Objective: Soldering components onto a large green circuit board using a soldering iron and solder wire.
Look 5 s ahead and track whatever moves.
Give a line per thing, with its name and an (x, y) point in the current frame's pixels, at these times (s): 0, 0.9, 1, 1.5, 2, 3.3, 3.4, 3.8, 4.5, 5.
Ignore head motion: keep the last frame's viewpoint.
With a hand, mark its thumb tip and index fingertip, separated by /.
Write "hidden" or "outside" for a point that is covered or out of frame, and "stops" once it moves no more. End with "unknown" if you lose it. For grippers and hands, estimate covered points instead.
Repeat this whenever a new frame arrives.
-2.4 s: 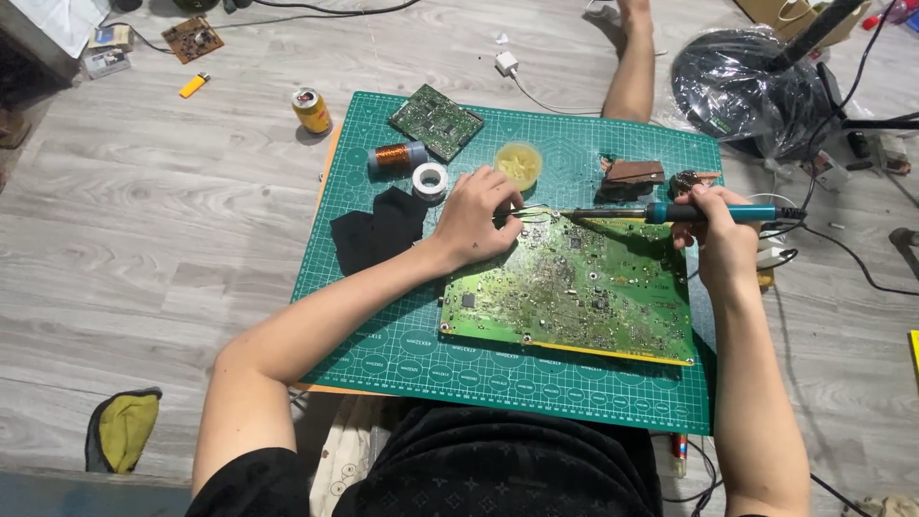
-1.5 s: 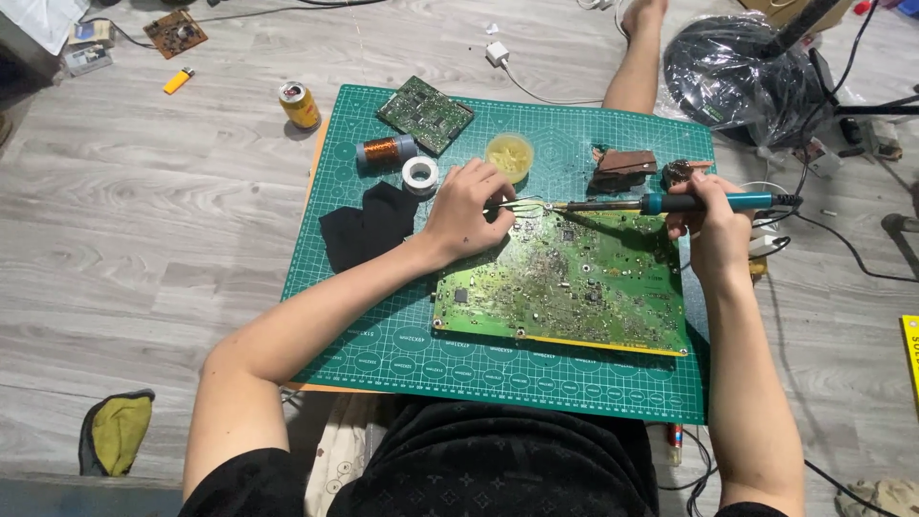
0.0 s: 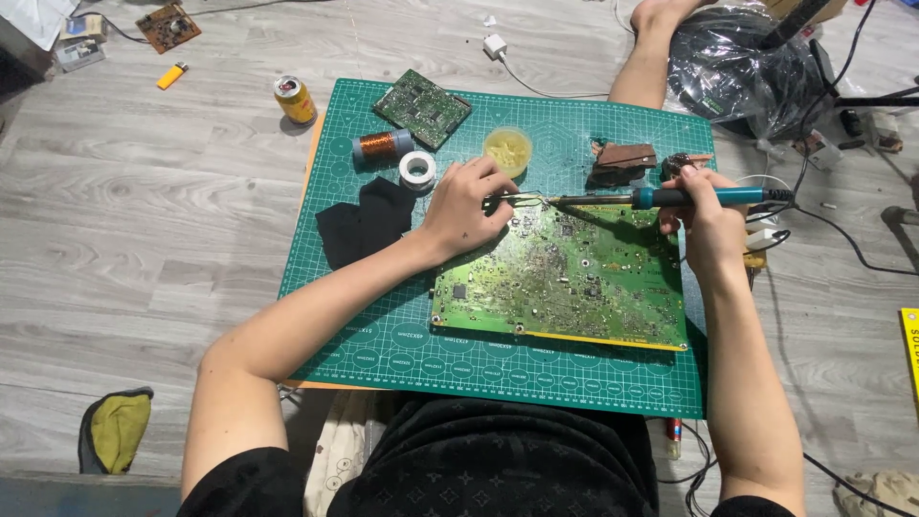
right hand: (689, 166)/(671, 184) (687, 166)/(673, 187) (686, 167)/(672, 186) (683, 166)/(671, 183) (671, 172)/(661, 186) (671, 174)/(661, 186) (674, 172)/(666, 186) (672, 171)/(665, 186) (689, 173)/(683, 189) (685, 175)/(680, 191)

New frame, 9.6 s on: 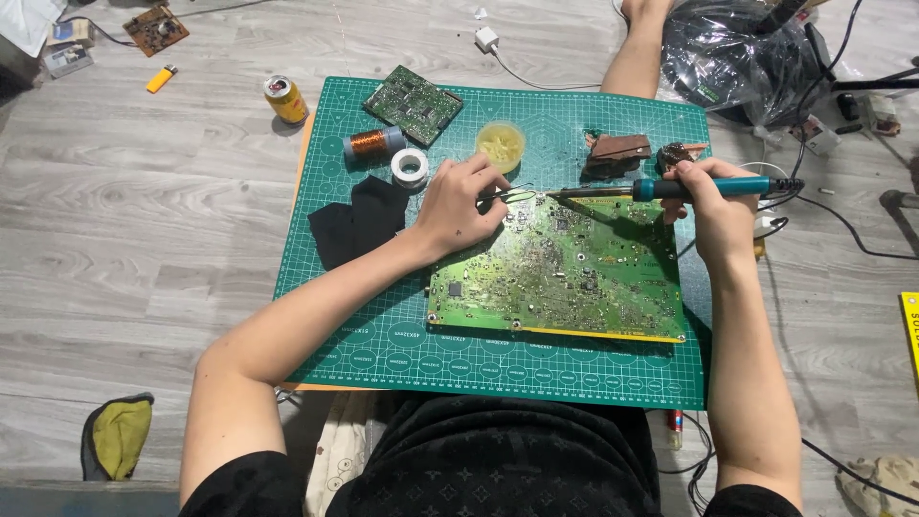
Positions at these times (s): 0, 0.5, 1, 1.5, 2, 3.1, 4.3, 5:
right hand: (686, 165)/(680, 181) (683, 168)/(676, 182) (679, 169)/(671, 183) (672, 169)/(665, 180) (682, 167)/(677, 180) (668, 162)/(659, 175) (686, 166)/(679, 182) (678, 167)/(670, 182)

